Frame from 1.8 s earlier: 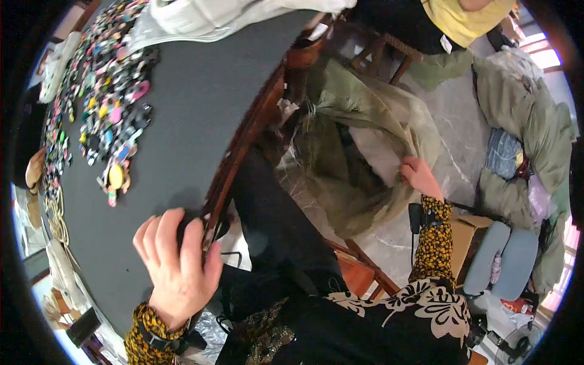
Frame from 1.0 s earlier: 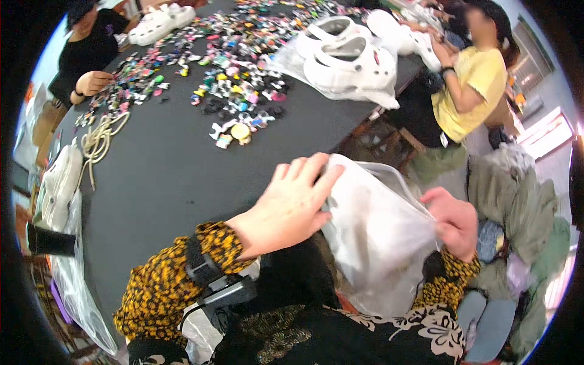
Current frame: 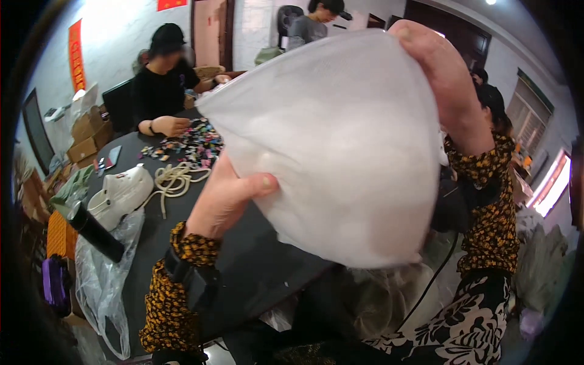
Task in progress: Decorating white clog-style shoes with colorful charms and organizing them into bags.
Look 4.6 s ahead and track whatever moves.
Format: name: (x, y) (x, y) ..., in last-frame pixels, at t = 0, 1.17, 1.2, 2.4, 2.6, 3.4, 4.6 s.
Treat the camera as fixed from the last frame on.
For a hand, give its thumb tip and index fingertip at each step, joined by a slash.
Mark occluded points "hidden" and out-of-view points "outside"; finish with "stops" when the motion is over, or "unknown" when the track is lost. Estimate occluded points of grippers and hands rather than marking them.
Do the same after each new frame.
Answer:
clear plastic shoe bag: (333, 151) (235, 241) (236, 241) (231, 239) (233, 238) (244, 251) (253, 246)
white clog with red charm: hidden (201, 238) (201, 239) (199, 232) (201, 231) (215, 256) (242, 267)
white clog with green ball charm: hidden (241, 211) (242, 211) (239, 205) (239, 205) (246, 215) (257, 216)
blue flower charm: hidden (218, 185) (218, 185) (222, 183) (221, 185) (225, 199) (232, 204)
green dinosaur charm: hidden (231, 185) (232, 185) (235, 184) (234, 186) (238, 196) (247, 198)
teal leaf charm: hidden (196, 203) (196, 204) (198, 200) (196, 202) (204, 223) (224, 240)
left hand: (277, 180)/(273, 132) (186, 268)/(181, 244) (188, 266)/(182, 242) (193, 259)/(191, 239) (179, 243)/(178, 228) (202, 200)/(199, 212) (190, 187)/(192, 198)
right hand: (404, 41)/(395, 58) (292, 294)/(271, 281) (291, 291)/(269, 278) (254, 270)/(240, 251) (248, 269)/(242, 255) (274, 277)/(272, 266) (300, 271)/(315, 252)

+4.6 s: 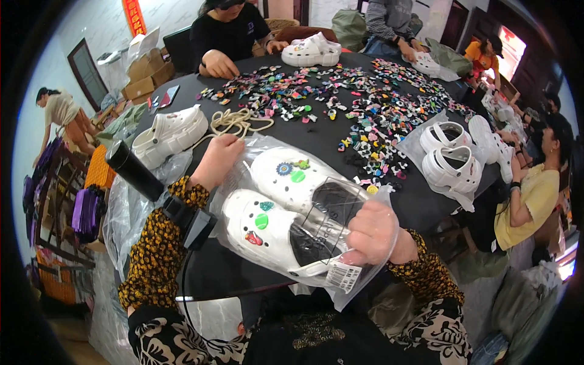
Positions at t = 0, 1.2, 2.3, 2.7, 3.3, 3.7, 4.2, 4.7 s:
clear plastic shoe bag: (297, 217) (316, 217) (306, 226) (308, 227) (303, 223) (303, 219) (308, 218) (304, 203)
white clog with red charm: (278, 239) (313, 248) (332, 274) (337, 279) (324, 260) (330, 254) (332, 243) (332, 239)
white clog with green ball charm: (308, 187) (344, 183) (341, 210) (336, 211) (341, 199) (351, 197) (352, 192) (357, 183)
blue flower charm: (284, 169) (316, 162) (309, 193) (304, 197) (310, 183) (327, 182) hidden hidden
green dinosaur charm: (302, 165) (333, 158) (327, 184) (321, 186) (329, 175) (343, 176) hidden hidden
teal leaf charm: (266, 206) hidden hidden hidden (295, 222) hidden hidden hidden
left hand: (242, 140)/(241, 151) (235, 180)/(240, 192) (249, 140)/(253, 157) (276, 163)/(269, 180) (256, 138)/(241, 152) (250, 146)/(238, 155) (240, 264)/(237, 198) (223, 223)/(225, 215)
right hand: (338, 258)/(360, 242) (341, 230)/(367, 226) (348, 269)/(369, 257) (351, 267)/(365, 254) (352, 260)/(376, 257) (359, 236)/(383, 241) (362, 215)/(380, 222) (357, 216)/(376, 221)

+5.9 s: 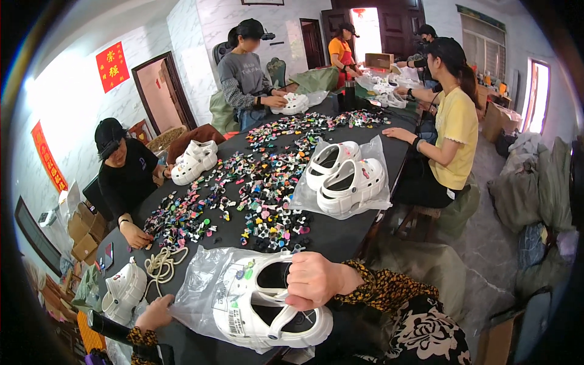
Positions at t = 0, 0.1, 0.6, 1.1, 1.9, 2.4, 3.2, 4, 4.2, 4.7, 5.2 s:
clear plastic shoe bag: (214, 294) (212, 293) (218, 299) (230, 304) (203, 300) (203, 295) (160, 284) stops
white clog with red charm: (269, 321) (268, 322) (266, 329) (268, 330) (263, 314) (291, 292) (201, 305) (179, 304) stops
white clog with green ball charm: (260, 274) (259, 275) (254, 280) (256, 282) (268, 268) (276, 241) (202, 275) (220, 300) (220, 300) (226, 300) (221, 303)
blue flower charm: (240, 273) (239, 273) (230, 282) (231, 282) (246, 260) (262, 221) (197, 257) (214, 270) (214, 270) (216, 272) (217, 275)
green dinosaur charm: (250, 264) (249, 264) (239, 273) (241, 272) (258, 253) (275, 219) hidden (225, 275) (225, 275) (228, 279) (229, 284)
teal leaf charm: hidden hidden hidden hidden (233, 287) hidden hidden (177, 282) stops
left hand: (170, 312)/(170, 302) (163, 305)/(165, 289) (203, 276)/(190, 270) (217, 274)/(221, 250) (167, 266)/(168, 265) (171, 288)/(163, 271) (217, 349)/(216, 335) (166, 338)/(147, 321) (210, 336)/(183, 310) (212, 318)/(208, 300) (206, 322)/(201, 303)
right hand: (284, 297)/(303, 291) (282, 299)/(302, 292) (276, 313)/(301, 302) (283, 317)/(303, 303) (299, 298)/(321, 288) (315, 245)/(319, 250) (190, 287)/(206, 288) (208, 230)/(203, 233) (215, 230)/(211, 233) (222, 254)/(218, 253) (223, 250)/(217, 252)

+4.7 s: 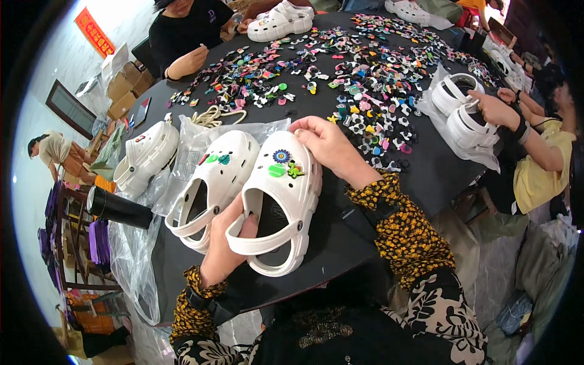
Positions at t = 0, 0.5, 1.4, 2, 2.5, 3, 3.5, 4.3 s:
white clog with green ball charm: (281, 199) (274, 202) (274, 210) stops
blue flower charm: (282, 156) (283, 162) (286, 172) stops
green dinosaur charm: (295, 171) (295, 180) (297, 191) stops
left hand: (252, 218)/(255, 191) (242, 222)/(245, 194) (237, 223)/(244, 196) (238, 223)/(244, 196) (238, 224)/(244, 196) (240, 223)/(245, 195) (243, 225)/(247, 197) (244, 223)/(240, 198)
right hand: (296, 133)/(289, 131) (301, 130)/(291, 129) (297, 137)/(290, 140) (296, 136)/(290, 139) (297, 132)/(290, 136) (293, 143)/(288, 146) stops

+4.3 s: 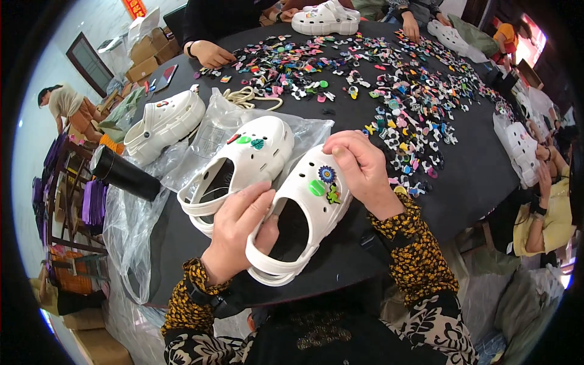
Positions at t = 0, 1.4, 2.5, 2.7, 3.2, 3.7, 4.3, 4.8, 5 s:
white clog with red charm: (237, 172) (251, 170) (251, 170) (251, 172) (253, 170) (251, 168) stops
white clog with green ball charm: (306, 212) (309, 212) (306, 220) (307, 223) (308, 224) (302, 220) stops
green dinosaur charm: (333, 194) (334, 196) (337, 201) (341, 208) (339, 208) (335, 204) hidden hidden hidden
teal leaf charm: (257, 143) (284, 160) (283, 158) (284, 160) (286, 160) (280, 156) (280, 157) (281, 154) (283, 153)
left hand: (267, 217)/(271, 191) (269, 216)/(270, 204) (270, 215)/(271, 202) (270, 215)/(271, 202) (270, 213)/(273, 202) (266, 210)/(266, 203) (263, 205)/(260, 203) (271, 203)/(262, 207) (270, 200)/(266, 201)
right hand: (335, 147)/(330, 149) (338, 140)/(329, 144) (316, 159)/(320, 158) (312, 166)/(319, 164) (313, 166)/(320, 163) (318, 173)/(323, 168) (319, 176)/(328, 176) (319, 173)/(332, 175) (320, 172)/(331, 173)

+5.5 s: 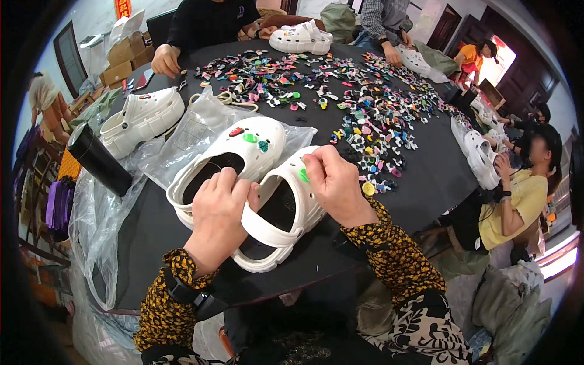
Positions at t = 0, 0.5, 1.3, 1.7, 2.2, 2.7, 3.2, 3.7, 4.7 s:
left hand: (250, 188)/(245, 190) (250, 190)/(241, 194) (255, 194)/(250, 195) (258, 196)/(252, 199) (257, 189)/(244, 193) (252, 188)/(246, 189) (253, 189)/(245, 193) (253, 188)/(244, 191) (266, 198)/(255, 201)
right hand: (304, 160)/(311, 160) (290, 178)/(300, 177) (329, 138)/(336, 143) (324, 122)/(333, 127) (264, 147)/(260, 136) (265, 158)/(266, 144) (265, 159)/(268, 150) (298, 133)/(300, 125) (234, 131)/(244, 131)

